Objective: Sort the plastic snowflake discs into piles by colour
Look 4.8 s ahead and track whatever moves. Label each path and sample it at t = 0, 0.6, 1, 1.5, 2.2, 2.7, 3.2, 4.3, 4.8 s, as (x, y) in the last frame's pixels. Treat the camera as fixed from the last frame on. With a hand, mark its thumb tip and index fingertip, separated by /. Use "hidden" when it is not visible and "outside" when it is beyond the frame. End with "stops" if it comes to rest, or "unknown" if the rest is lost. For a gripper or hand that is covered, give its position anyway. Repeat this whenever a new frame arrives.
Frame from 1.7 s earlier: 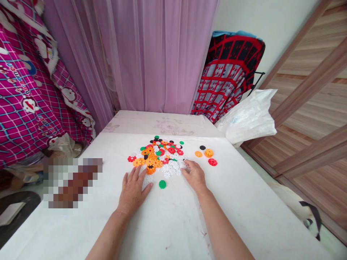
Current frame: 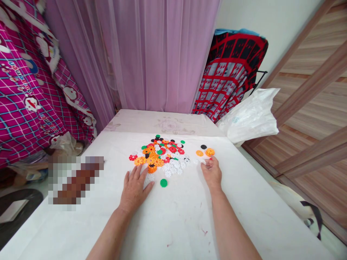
white snowflake disc: hidden hidden hidden hidden (179, 171) (179, 171) (179, 171) (180, 170) (189, 168)
right hand: (203, 162)/(210, 156) (199, 161)/(205, 154) (197, 162)/(200, 154) (196, 162)/(199, 155) (196, 168)/(199, 159) (196, 172)/(199, 163) (197, 171)/(199, 163) (181, 174)/(179, 163) (188, 170)/(191, 161)

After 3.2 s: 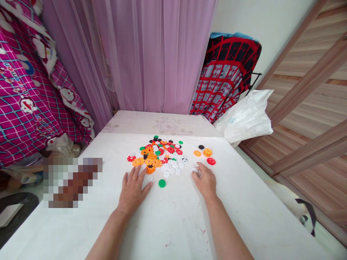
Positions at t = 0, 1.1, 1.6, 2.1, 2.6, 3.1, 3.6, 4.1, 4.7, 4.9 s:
white snowflake disc: (177, 171) (178, 170) (187, 168) (192, 167) stops
right hand: (195, 171)/(196, 163) (179, 174)/(178, 164) (187, 171)/(189, 161) (192, 169)/(195, 162) stops

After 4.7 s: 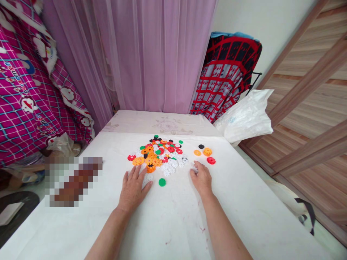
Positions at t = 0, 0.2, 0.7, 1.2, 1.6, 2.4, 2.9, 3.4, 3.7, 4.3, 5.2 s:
white snowflake disc: hidden (175, 164) (175, 164) (175, 164) (173, 168) (196, 168) (194, 168) (194, 169) (194, 170) (194, 171) hidden
right hand: (193, 170)/(193, 162) (193, 170)/(193, 162) (193, 170)/(192, 163) (186, 169)/(182, 166) (174, 173)/(172, 167) (193, 167)/(198, 157) (195, 170)/(197, 159) (194, 170)/(193, 159) (194, 171)/(192, 160) (194, 171)/(192, 162) (189, 164)/(190, 154)

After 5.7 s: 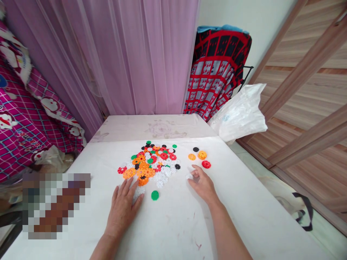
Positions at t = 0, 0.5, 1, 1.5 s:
white snowflake disc: hidden hidden (178, 157) (194, 165)
right hand: (190, 179)/(191, 166) (190, 175)/(190, 165) (178, 162)/(177, 155) (191, 167)/(194, 159)

